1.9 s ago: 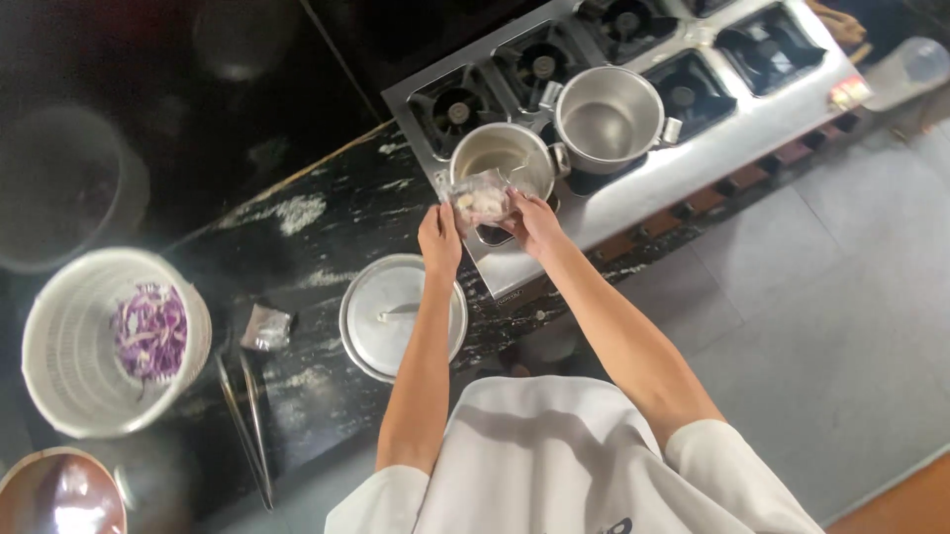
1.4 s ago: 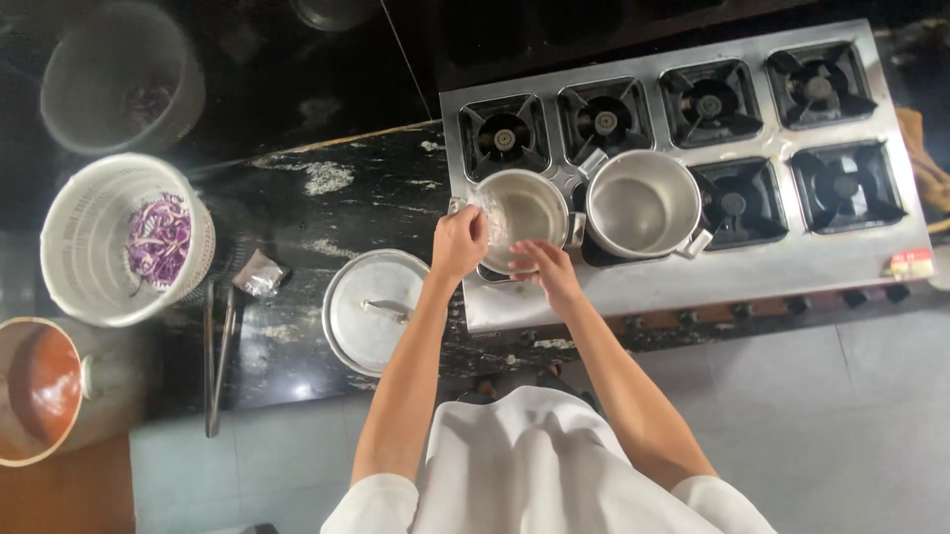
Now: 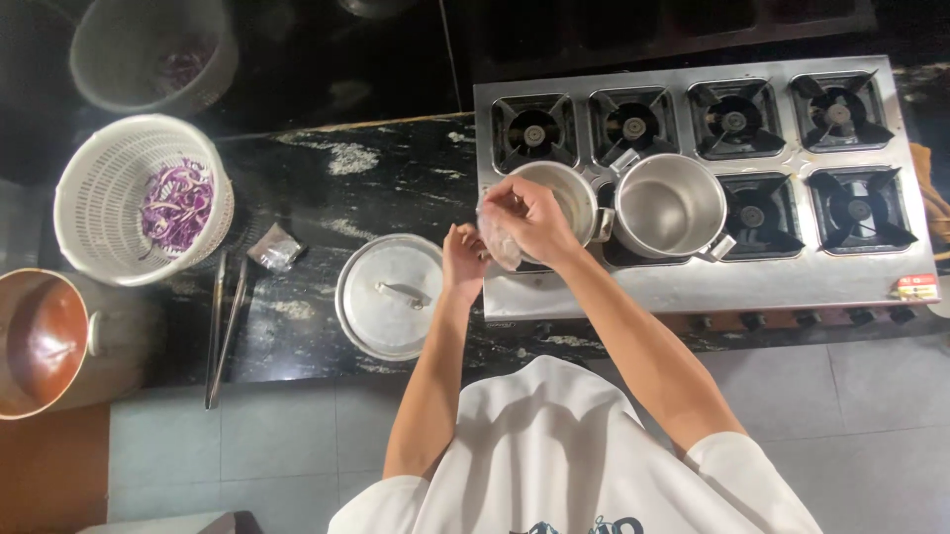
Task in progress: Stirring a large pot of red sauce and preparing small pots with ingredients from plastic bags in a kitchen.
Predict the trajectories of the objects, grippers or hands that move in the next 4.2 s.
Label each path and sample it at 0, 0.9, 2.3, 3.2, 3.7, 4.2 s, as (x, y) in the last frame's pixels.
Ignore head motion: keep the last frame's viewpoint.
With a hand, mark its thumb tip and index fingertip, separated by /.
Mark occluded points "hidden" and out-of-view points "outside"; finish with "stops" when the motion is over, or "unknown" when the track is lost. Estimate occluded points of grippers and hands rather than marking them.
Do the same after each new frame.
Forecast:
clear plastic bag: (500, 234) (404, 248) (408, 243) (420, 243) (428, 262) (439, 233)
left hand: (453, 227)/(470, 232) (403, 233)/(403, 229) (405, 249)/(407, 241) (419, 241)/(413, 235) (417, 232)/(406, 236) (426, 254)/(426, 246)
right hand: (484, 210)/(486, 206) (409, 225)/(402, 221) (418, 259)/(409, 235) (423, 256)/(413, 227) (422, 280)/(422, 261) (436, 211)/(439, 225)

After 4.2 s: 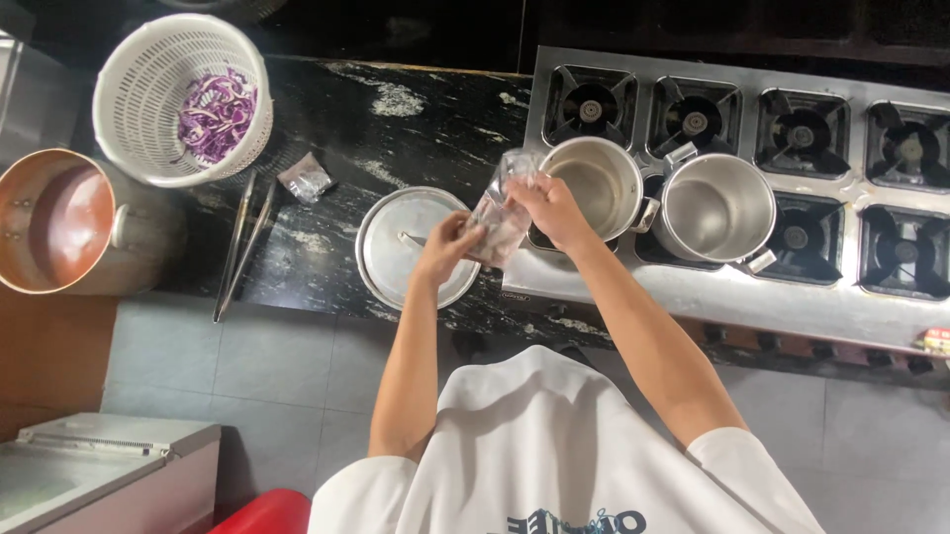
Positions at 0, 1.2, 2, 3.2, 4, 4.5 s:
clear plastic bag: (502, 211) (508, 193) (502, 205) (504, 210) (531, 209) (548, 229)
portion of seafood and sausage pieces: (494, 233) (490, 204) (490, 211) (495, 215) (522, 225) (539, 237)
left hand: (482, 229)/(480, 219) (477, 199)/(473, 192) (480, 195)/(463, 201) (480, 183)/(472, 190) (509, 204)/(504, 180) (510, 187)/(523, 184)
right hand: (508, 189)/(506, 203) (527, 199)/(526, 223) (517, 211)/(511, 213) (503, 223)/(509, 201) (537, 226)/(544, 220) (584, 236)/(586, 233)

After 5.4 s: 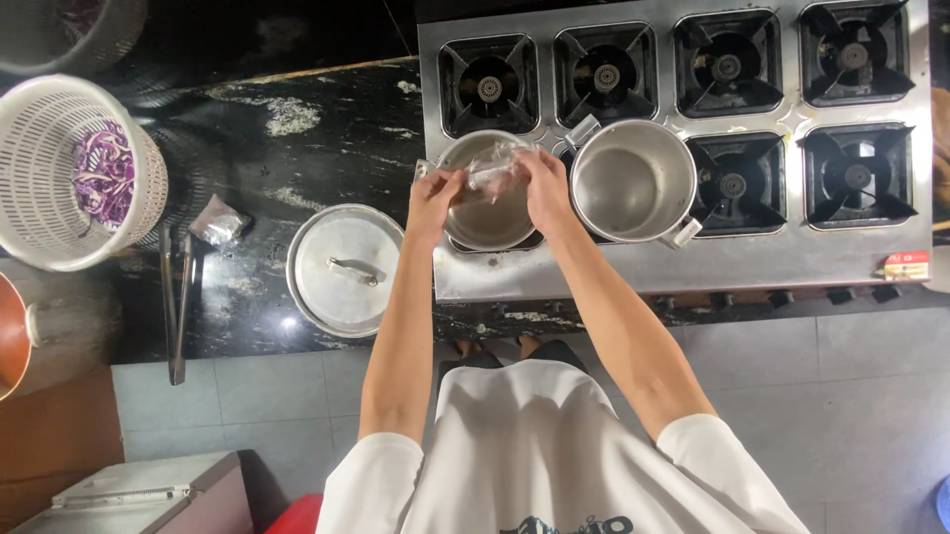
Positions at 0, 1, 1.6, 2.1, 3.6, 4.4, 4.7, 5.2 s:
clear plastic bag: (493, 171) (498, 176) (486, 133) (369, 173) (319, 115) (322, 134) stops
clear plastic bag: (218, 223) (218, 223) (218, 223) (218, 223) (256, 194) (425, 219) (452, 253) (493, 300)
portion of seafood and sausage pieces: (494, 179) (495, 191) (520, 188) (532, 165) stops
portion of seafood and sausage pieces: (218, 223) (218, 223) (218, 223) (218, 223) (250, 192) (401, 254) (417, 268) (462, 289)
left hand: (459, 174)/(463, 178) (463, 170)/(462, 173) (431, 153)/(441, 160) (282, 212)/(289, 208) (261, 183)/(263, 175) (420, 261)/(427, 216) (426, 276)/(442, 245) (466, 238)/(458, 211)
right hand: (525, 151)/(520, 157) (526, 165)/(535, 161) (499, 195)/(519, 164) (341, 192)/(353, 176) (325, 199)/(337, 170) (454, 209)/(452, 201) (476, 282)/(514, 271) (563, 330)/(560, 327)

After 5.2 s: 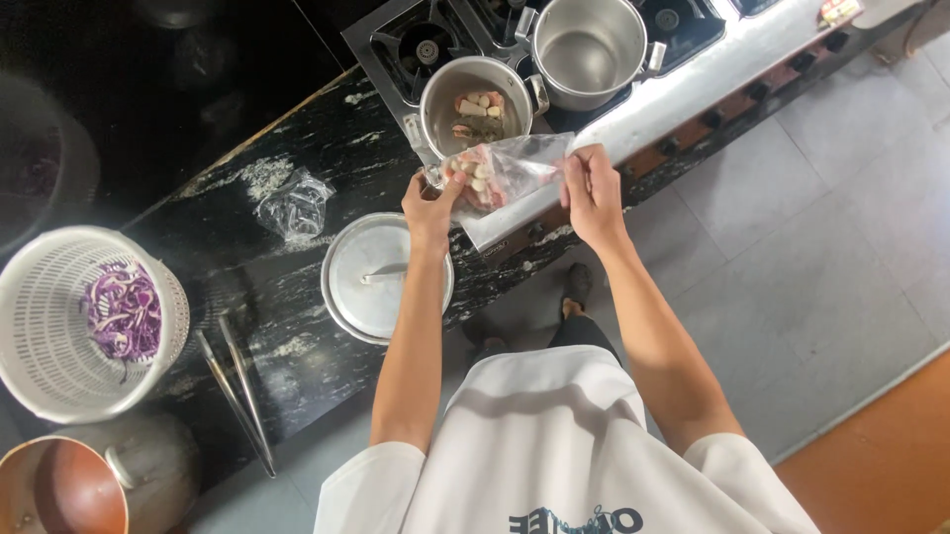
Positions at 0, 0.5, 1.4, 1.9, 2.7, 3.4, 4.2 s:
clear plastic bag: (502, 169) (571, 142) (579, 78) (562, 46) (562, 27) (621, 33) (618, 26)
portion of seafood and sausage pieces: (473, 178) (564, 144) (564, 69) (555, 53) (541, 30) (597, 10) (601, 15)
left hand: (460, 176)/(443, 167) (549, 131)/(524, 132) (578, 57)/(542, 65) (542, 14)/(519, 40) (512, 16)/(488, 59) (586, 2)/(553, 17) (601, 30)/(567, 6)
right hand: (570, 160)/(569, 168) (603, 144)/(593, 159) (587, 98)/(576, 111) (592, 47)/(574, 61) (619, 37)/(634, 45) (620, 27)/outside (621, 4)/outside

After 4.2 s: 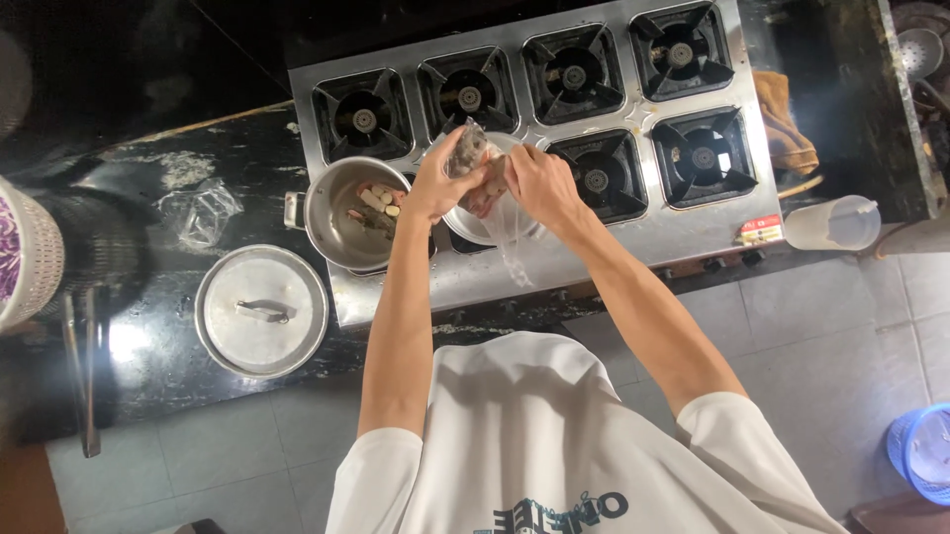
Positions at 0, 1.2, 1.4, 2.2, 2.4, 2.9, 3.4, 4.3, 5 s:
clear plastic bag: (490, 190) (518, 192) (506, 194) (470, 202) (472, 197) (484, 209) (484, 217) (442, 227) (383, 263)
portion of seafood and sausage pieces: (477, 171) (518, 179) (497, 183) (472, 185) (470, 183) (501, 203) (494, 206) (504, 220) (495, 203)
left hand: (485, 175)/(468, 129) (484, 199)/(477, 206) (474, 193)/(468, 198) (433, 197)/(443, 201) (442, 194)/(457, 197) (445, 189)/(452, 198) (483, 213)/(450, 189) (415, 223)/(403, 227) (333, 282)/(336, 278)
right hand: (509, 164)/(519, 161) (540, 167)/(538, 179) (528, 166)/(533, 180) (493, 209)/(498, 202) (497, 205)/(508, 183) (495, 193)/(512, 173) (492, 222)/(500, 200) (508, 231)/(502, 206) (427, 250)/(435, 246)

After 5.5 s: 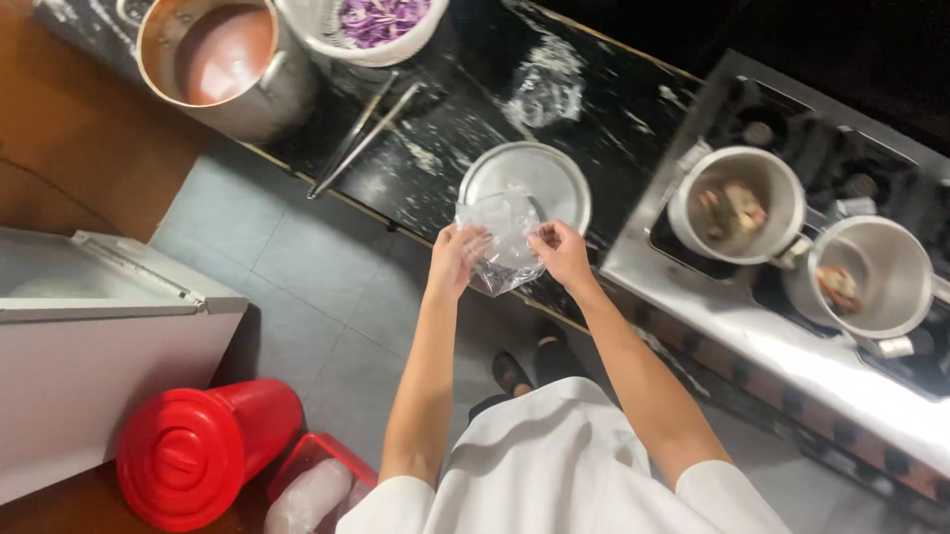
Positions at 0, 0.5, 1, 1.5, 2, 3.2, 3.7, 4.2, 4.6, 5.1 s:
clear plastic bag: (502, 242) (504, 102) stops
metal tongs: (362, 136) (362, 136) (428, 141) (365, 79) (243, 15) (259, 27) (248, 32) (257, 60) (245, 22) (269, 32)
left hand: (468, 228)/(468, 226) (409, 201)/(404, 199) (401, 189)/(392, 176) (365, 144)/(372, 150) (280, 53)/(281, 68) (273, 87)/(276, 98) (253, 80)/(256, 93) (248, 79)/(250, 85) (249, 72)/(232, 56) (257, 48)/(223, 37)
right hand: (530, 238)/(534, 235) (477, 171)/(503, 160) (400, 176)/(406, 177) (335, 138)/(339, 111) (225, 69)/(213, 33) (270, 42)/(278, 47) (262, 47)/(269, 50) (281, 67)/(285, 73) (252, 39)/(260, 38) (283, 51)/(290, 51)

